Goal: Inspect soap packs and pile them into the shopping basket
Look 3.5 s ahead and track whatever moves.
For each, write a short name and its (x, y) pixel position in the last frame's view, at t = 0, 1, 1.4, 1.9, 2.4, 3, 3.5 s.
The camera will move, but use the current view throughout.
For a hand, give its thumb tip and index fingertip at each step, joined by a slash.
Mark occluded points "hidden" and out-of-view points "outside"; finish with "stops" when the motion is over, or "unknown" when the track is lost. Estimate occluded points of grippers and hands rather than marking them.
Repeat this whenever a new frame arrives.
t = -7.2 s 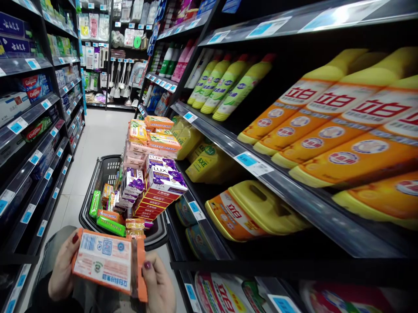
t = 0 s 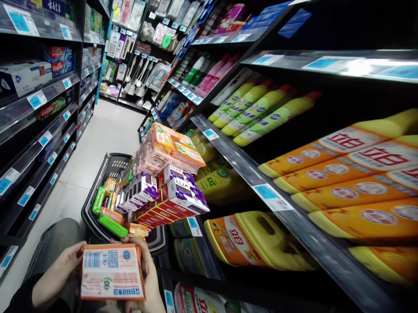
orange soap pack: (112, 272) (112, 254) (132, 295) (104, 240) (114, 255) (117, 256) (123, 271)
left hand: (86, 247)/(89, 258) (83, 242)/(86, 250) (120, 289)/(131, 271) (98, 242)/(85, 218) (89, 243)/(94, 232) (102, 246)/(101, 234) unknown
right hand: outside/(135, 240) (142, 245)/(132, 246) (122, 246)/(130, 258) (135, 251)/(122, 247) (146, 258)/(138, 263) (142, 271)/(139, 262) (145, 291)/(140, 269)

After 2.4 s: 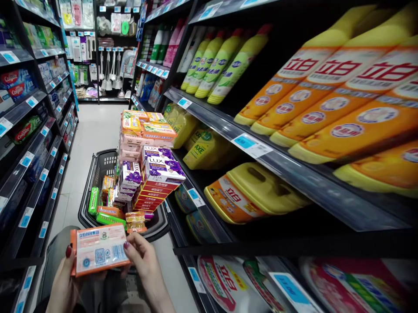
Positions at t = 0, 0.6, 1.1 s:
orange soap pack: (100, 249) (106, 250) (106, 260)
left hand: (73, 244)/(85, 234) (90, 244)/(94, 234) unknown
right hand: (123, 242)/(123, 250) (125, 255)/(127, 249) (126, 273)/(125, 255)

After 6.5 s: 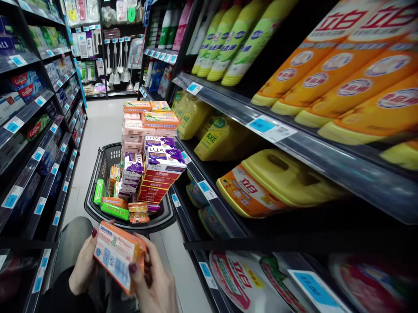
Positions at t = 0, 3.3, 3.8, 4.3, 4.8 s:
orange soap pack: (160, 119) (160, 119) (149, 119) (107, 218) (107, 223)
right hand: (131, 258)/(132, 235) (181, 122)/(178, 112) (155, 128)/(147, 112) (112, 220)/(117, 195) (120, 217)/(123, 203)

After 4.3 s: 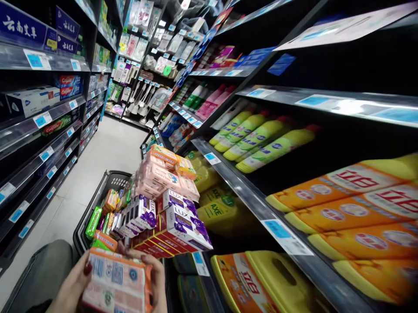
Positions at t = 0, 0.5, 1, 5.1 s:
orange soap pack: (118, 283) (107, 279) (106, 305) hidden
left hand: (88, 257)/(106, 247) (92, 255)/(93, 249) (86, 270)/(112, 311) (81, 248)/(80, 252)
right hand: (141, 308)/(138, 256) (128, 281)/(127, 254) outside/(127, 279) unknown

